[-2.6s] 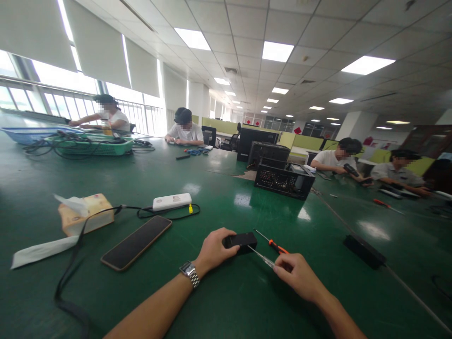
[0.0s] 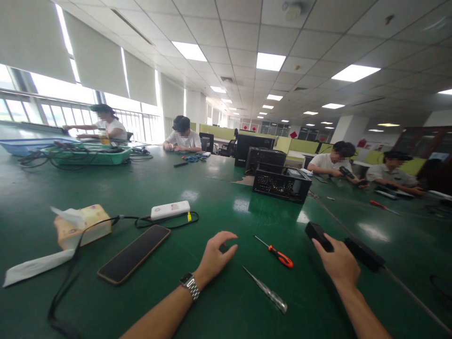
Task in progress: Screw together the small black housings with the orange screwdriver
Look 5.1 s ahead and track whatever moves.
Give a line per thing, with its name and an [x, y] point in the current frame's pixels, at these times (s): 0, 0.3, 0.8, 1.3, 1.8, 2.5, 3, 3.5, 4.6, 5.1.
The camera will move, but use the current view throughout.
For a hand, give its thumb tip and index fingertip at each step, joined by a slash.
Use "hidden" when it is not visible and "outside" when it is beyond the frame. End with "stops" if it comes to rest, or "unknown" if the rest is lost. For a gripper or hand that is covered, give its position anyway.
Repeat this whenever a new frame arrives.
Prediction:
orange-handled screwdriver: [275, 252] [275, 252] [275, 252] [275, 252] [275, 252] [275, 252] [287, 245] [286, 247] [282, 259] [278, 261]
clear tester screwdriver: [266, 290] [266, 290] [266, 290] [266, 290] [269, 299] [267, 308] stops
small black housing: [319, 238] [327, 244] [325, 225] stops
small black housing: [364, 253] [364, 253] [364, 253] [341, 247] [320, 241] [250, 258] [243, 250] stops
left hand: [235, 247]/[238, 240] [235, 247]/[238, 244] [236, 249]/[239, 246] [240, 254]/[242, 251] [254, 295]/[259, 291] [247, 261]/[249, 238] [243, 258]/[240, 243] [245, 261]/[240, 244] stops
right hand: [318, 240]/[326, 236] [319, 240]/[331, 243] [324, 246]/[335, 238] unknown

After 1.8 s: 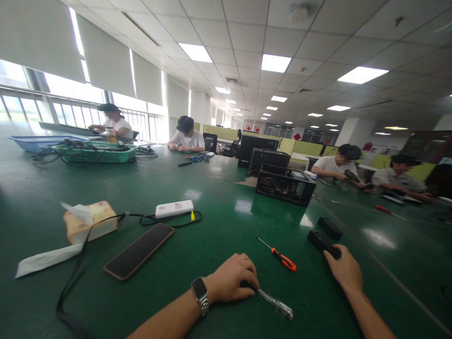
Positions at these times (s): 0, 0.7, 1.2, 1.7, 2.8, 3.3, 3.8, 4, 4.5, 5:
orange-handled screwdriver: [278, 254] [278, 254] [290, 247] [290, 249] [285, 261] [282, 263] [282, 263] [280, 264] [289, 249] [282, 253]
small black housing: [324, 245] [254, 259] [247, 251] [247, 251] [248, 252] [248, 253] [248, 253] [249, 253] [245, 253] [245, 252]
left hand: [257, 297]/[262, 292] [250, 262]/[252, 239] [246, 259]/[243, 244] [247, 262]/[243, 245] [247, 263]/[243, 247] [248, 263]/[244, 248] [247, 264]/[243, 248] [248, 264]/[244, 248] [244, 258]/[239, 247] [241, 257]/[240, 246]
right hand: [326, 249]/[333, 246] [273, 261]/[267, 255] [301, 248]/[294, 245] [301, 249]/[295, 246] [299, 261]/[294, 260] [295, 265]/[291, 264] [294, 267]/[291, 265] [291, 272]/[290, 264] [295, 252]/[297, 252] [271, 306]/[278, 304]

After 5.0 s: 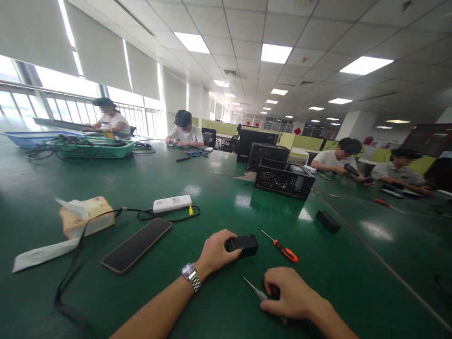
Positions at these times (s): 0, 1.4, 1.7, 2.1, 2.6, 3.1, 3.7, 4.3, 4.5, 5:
clear tester screwdriver: [263, 297] [255, 265] [267, 268] [272, 276] [262, 275] [262, 275] [262, 275] [262, 275] [266, 280] [267, 285]
small black housing: [328, 221] [328, 221] [328, 221] [328, 221] [328, 221] [328, 221] [328, 221] [325, 219] [319, 222] [254, 249]
small black housing: [242, 246] [245, 245] [244, 248] [239, 240] [256, 253] [349, 240] [360, 252] stops
left hand: [238, 251]/[237, 240] [242, 253]/[241, 237] [243, 253]/[239, 242] [238, 245]/[235, 235] [250, 260]/[249, 241] [236, 240]/[237, 234] [235, 239]/[237, 237] [256, 285]/[254, 279] [258, 283]/[255, 280] [256, 278]/[253, 267]
right hand: [267, 297]/[274, 295] [259, 273]/[257, 272] [273, 276]/[274, 277] [281, 279]/[278, 280] [269, 274]/[264, 247] [346, 241]/[353, 237] [323, 234]/[329, 225] [324, 221]/[338, 223] [323, 223]/[332, 225] [267, 259]/[266, 245]

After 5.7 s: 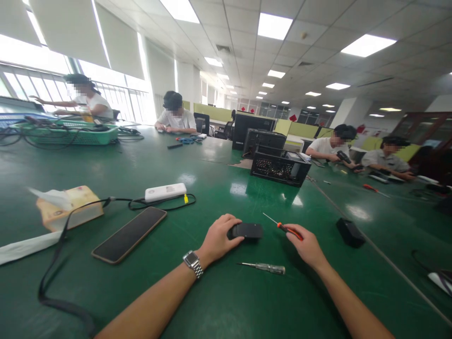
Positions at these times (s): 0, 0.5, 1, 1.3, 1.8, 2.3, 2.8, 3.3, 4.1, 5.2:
orange-handled screwdriver: [284, 228] [283, 233] [284, 230] [282, 238] [278, 240] [276, 239] [277, 243] [283, 232] stops
clear tester screwdriver: [263, 267] [263, 267] [263, 267] [263, 267] [263, 267] [263, 267] [263, 267] [263, 267] [269, 243] [273, 240]
left hand: [242, 238]/[243, 224] [238, 234]/[242, 221] [241, 237]/[245, 224] [239, 236]/[243, 223] [240, 237]/[243, 224] [240, 238]/[242, 225] [240, 237]/[241, 225] [240, 240]/[240, 230] [234, 231]/[231, 223] [235, 232]/[232, 223]
right hand: [288, 234]/[283, 230] [290, 235]/[282, 235] [293, 233]/[294, 229] [291, 236]/[290, 238] [286, 239]/[285, 240] [288, 244]/[281, 239] [281, 242]/[283, 246] [289, 233]/[290, 234] [273, 246]/[275, 252] [277, 243]/[279, 247]

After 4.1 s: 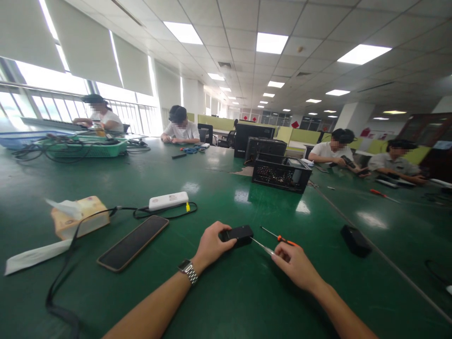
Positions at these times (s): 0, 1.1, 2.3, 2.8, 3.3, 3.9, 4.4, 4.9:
clear tester screwdriver: [269, 251] [273, 249] [266, 252] [257, 254] [272, 263] [269, 265] [265, 267] [265, 267]
small black housing: [237, 236] [237, 236] [240, 238] [245, 238] [243, 239] [259, 253] [328, 234] [325, 231]
left hand: [234, 240]/[232, 232] [235, 240]/[233, 232] [239, 243]/[237, 234] [242, 246]/[240, 234] [239, 244]/[237, 233] [250, 258]/[251, 239] [235, 235]/[236, 228] [235, 237]/[236, 231]
right hand: [273, 255]/[276, 262] [277, 252]/[280, 256] [267, 253]/[270, 259] [258, 258]/[262, 264] [271, 267]/[278, 273] [268, 265]/[260, 244] [323, 232]/[331, 231] [323, 233]/[324, 235]

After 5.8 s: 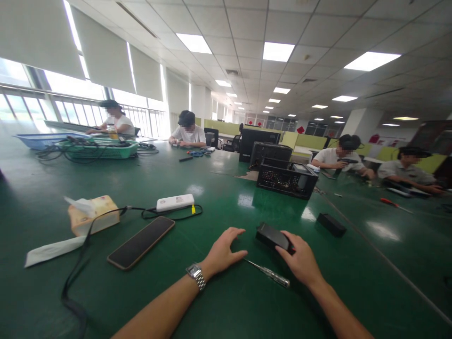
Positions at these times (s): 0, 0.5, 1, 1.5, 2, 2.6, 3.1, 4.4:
orange-handled screwdriver: [287, 246] [286, 246] [296, 244] [297, 245] [296, 244] [291, 255] [290, 255] [284, 247]
small black housing: [275, 239] [259, 243] [253, 243] [254, 244] [255, 245] [253, 244] [254, 244] [249, 243]
left hand: [245, 252]/[246, 232] [252, 250]/[254, 227] [248, 249]/[249, 236] [248, 251]/[250, 237] [251, 254]/[254, 239] [249, 253]/[252, 238] [250, 254]/[252, 239] [240, 247]/[240, 237]
right hand: [280, 246]/[281, 232] [289, 247]/[290, 241] [309, 239]/[303, 243] [310, 239]/[304, 245] [307, 245]/[307, 240] [303, 249]/[299, 256] [303, 250]/[300, 257] [275, 283]/[275, 279]

